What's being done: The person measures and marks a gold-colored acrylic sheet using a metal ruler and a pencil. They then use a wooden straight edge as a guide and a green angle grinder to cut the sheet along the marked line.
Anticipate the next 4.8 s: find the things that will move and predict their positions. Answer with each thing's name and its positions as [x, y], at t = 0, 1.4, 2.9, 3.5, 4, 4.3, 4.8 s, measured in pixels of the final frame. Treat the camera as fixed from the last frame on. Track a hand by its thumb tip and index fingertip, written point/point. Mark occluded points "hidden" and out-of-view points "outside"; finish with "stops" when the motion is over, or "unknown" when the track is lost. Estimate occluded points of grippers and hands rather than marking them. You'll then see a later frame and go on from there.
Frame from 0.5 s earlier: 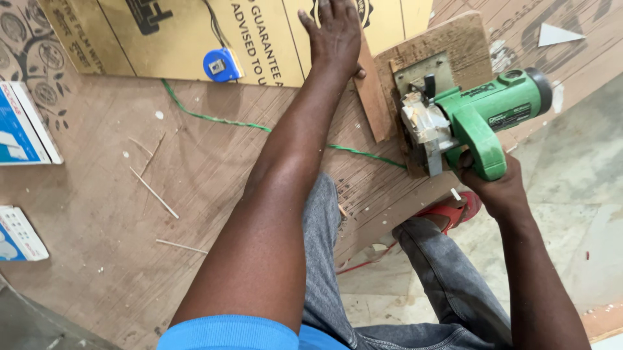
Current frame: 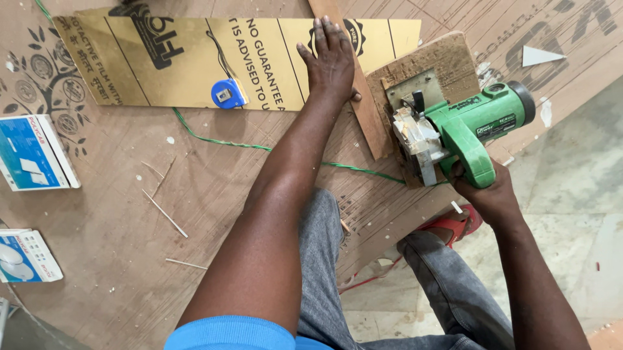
green power cutter with base plate: [456, 122] [439, 78] outside outside [542, 12] [558, 36] [582, 68]
wooden straight edge: [356, 83] [355, 69] [351, 66] [353, 67] [351, 69] [353, 72] [334, 91]
left hand: [359, 101]/[335, 26] [362, 97]/[336, 26] [357, 91]/[332, 17] [358, 95]/[331, 23] [359, 99]/[337, 24] [358, 103]/[352, 34] [369, 94]/[366, 45]
right hand: [453, 180]/[459, 171] [438, 137]/[441, 127] outside outside [582, 47]/[577, 24] [584, 89]/[582, 89] [569, 112]/[569, 103]

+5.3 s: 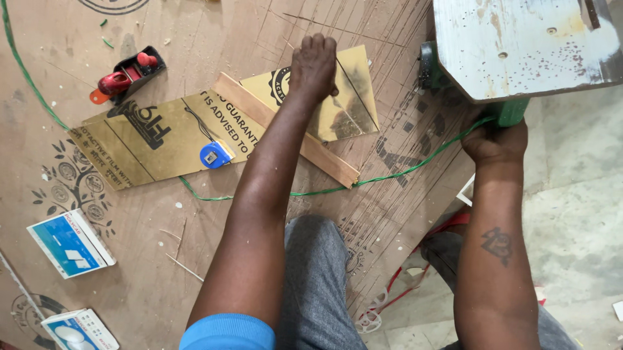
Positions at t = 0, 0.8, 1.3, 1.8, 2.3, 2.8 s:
green power cutter with base plate: [516, 56] [488, 17] stops
long gold acrylic sheet: [232, 122] [209, 130] [196, 138] [212, 150] [213, 152] [192, 137]
left hand: [332, 92]/[328, 53] [325, 82]/[322, 71] [284, 107]/[284, 92] [302, 108]/[297, 101] [306, 116]/[305, 111] [323, 82]/[323, 70]
right hand: [510, 95]/[501, 86] [356, 132]/[375, 105] [356, 100]/[345, 97] [346, 114]/[348, 106] [374, 119]/[376, 114] [440, 164]/[439, 142]

